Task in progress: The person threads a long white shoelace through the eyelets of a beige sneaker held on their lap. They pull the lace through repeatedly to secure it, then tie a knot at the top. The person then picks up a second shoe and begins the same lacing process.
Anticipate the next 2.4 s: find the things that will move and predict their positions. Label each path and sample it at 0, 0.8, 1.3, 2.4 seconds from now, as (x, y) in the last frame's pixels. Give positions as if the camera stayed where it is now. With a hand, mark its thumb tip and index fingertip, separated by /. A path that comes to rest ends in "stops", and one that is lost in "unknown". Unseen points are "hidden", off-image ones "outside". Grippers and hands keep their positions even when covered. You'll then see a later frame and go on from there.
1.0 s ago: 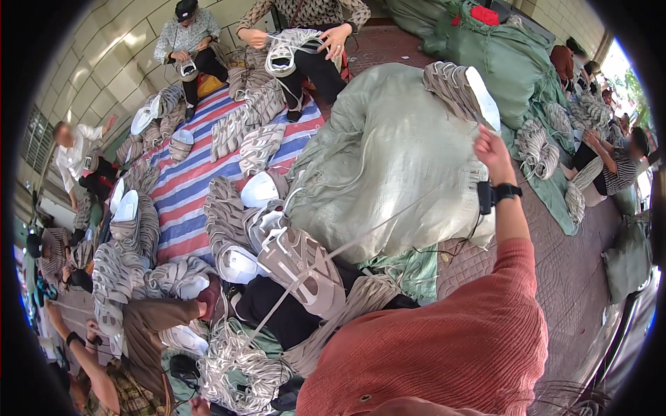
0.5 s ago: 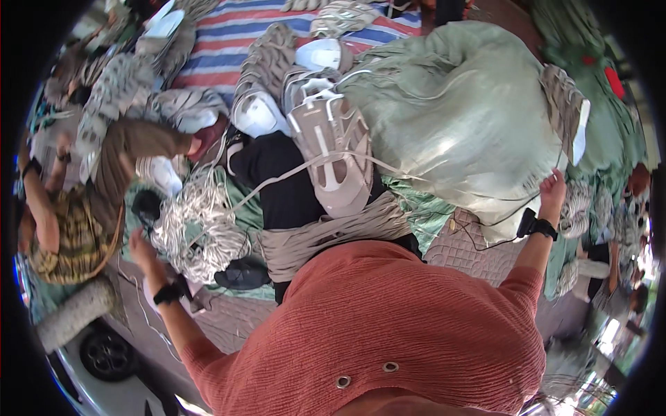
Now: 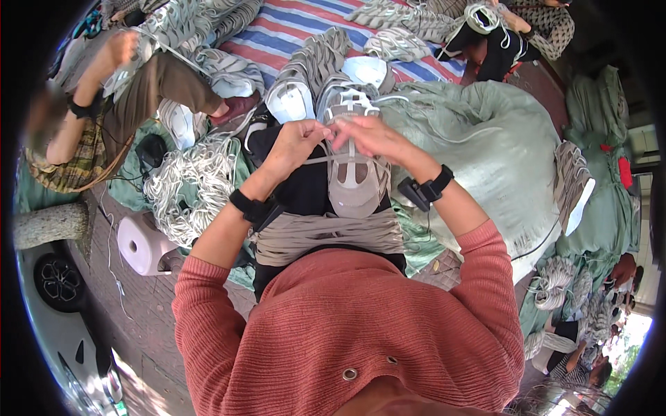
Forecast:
long white shoelace: (329, 154) (320, 152) (330, 153) (343, 165)
left hand: (324, 133)/(327, 141) (309, 141)/(313, 137) (323, 145)/(328, 148) (331, 168)/(329, 169)
right hand: (340, 125)/(332, 135) (336, 142)/(338, 155) (332, 152)/(340, 162) (354, 151)/(347, 154)

